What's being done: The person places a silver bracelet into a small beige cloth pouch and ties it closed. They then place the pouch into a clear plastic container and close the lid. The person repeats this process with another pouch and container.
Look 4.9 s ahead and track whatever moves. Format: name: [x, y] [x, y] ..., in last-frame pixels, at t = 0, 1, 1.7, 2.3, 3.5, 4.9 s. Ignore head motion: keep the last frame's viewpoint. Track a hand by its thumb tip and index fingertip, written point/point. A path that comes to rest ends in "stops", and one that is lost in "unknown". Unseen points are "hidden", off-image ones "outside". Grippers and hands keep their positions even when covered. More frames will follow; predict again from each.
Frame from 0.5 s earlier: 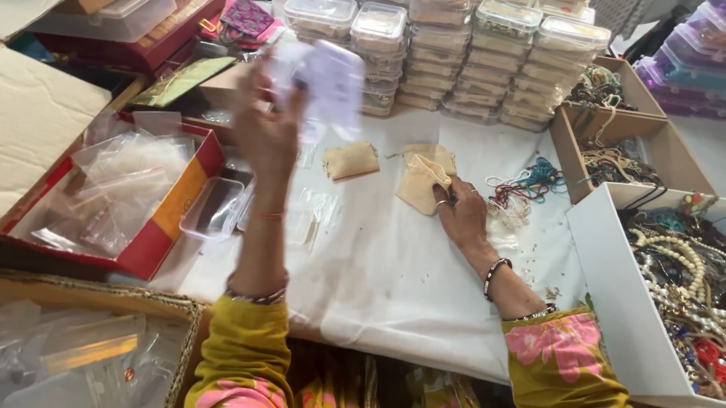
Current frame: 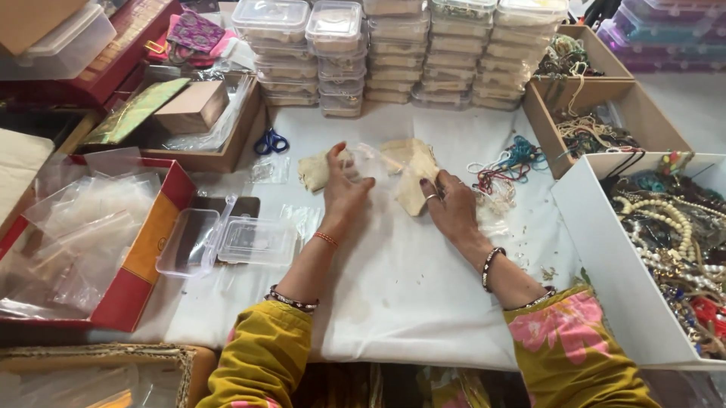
clear plastic hinged container: [368, 168] [391, 170] [396, 183] [397, 191] stops
beige cloth drawstring pouch: [415, 184] [398, 192] [388, 207] [391, 200] stops
left hand: [371, 178]/[344, 149] [371, 169]/[377, 168] [377, 179]/[372, 163] [381, 218]/[380, 163] [386, 211]/[380, 158] [373, 174]/[378, 166]
right hand: [423, 183]/[433, 185] [414, 189]/[426, 164] [394, 213]/[402, 213] [394, 214]/[397, 211] [428, 182]/[422, 194] [435, 175]/[437, 176]

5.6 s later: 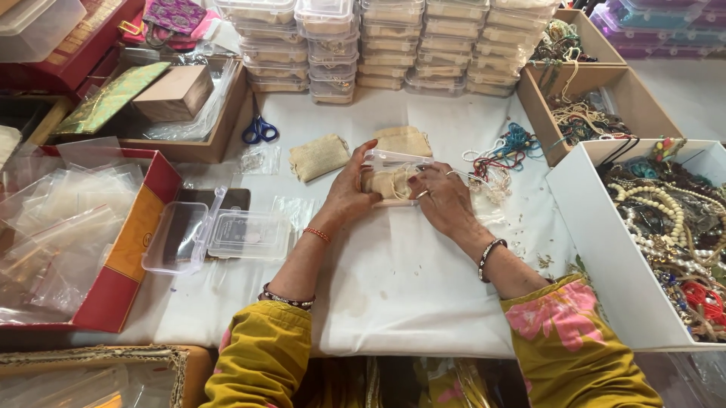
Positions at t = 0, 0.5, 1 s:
left hand: [385, 204]/[378, 142] [385, 204]/[378, 142] [393, 187]/[381, 153]
right hand: [412, 181]/[415, 198] [407, 186]/[404, 183] [442, 157]/[438, 146]

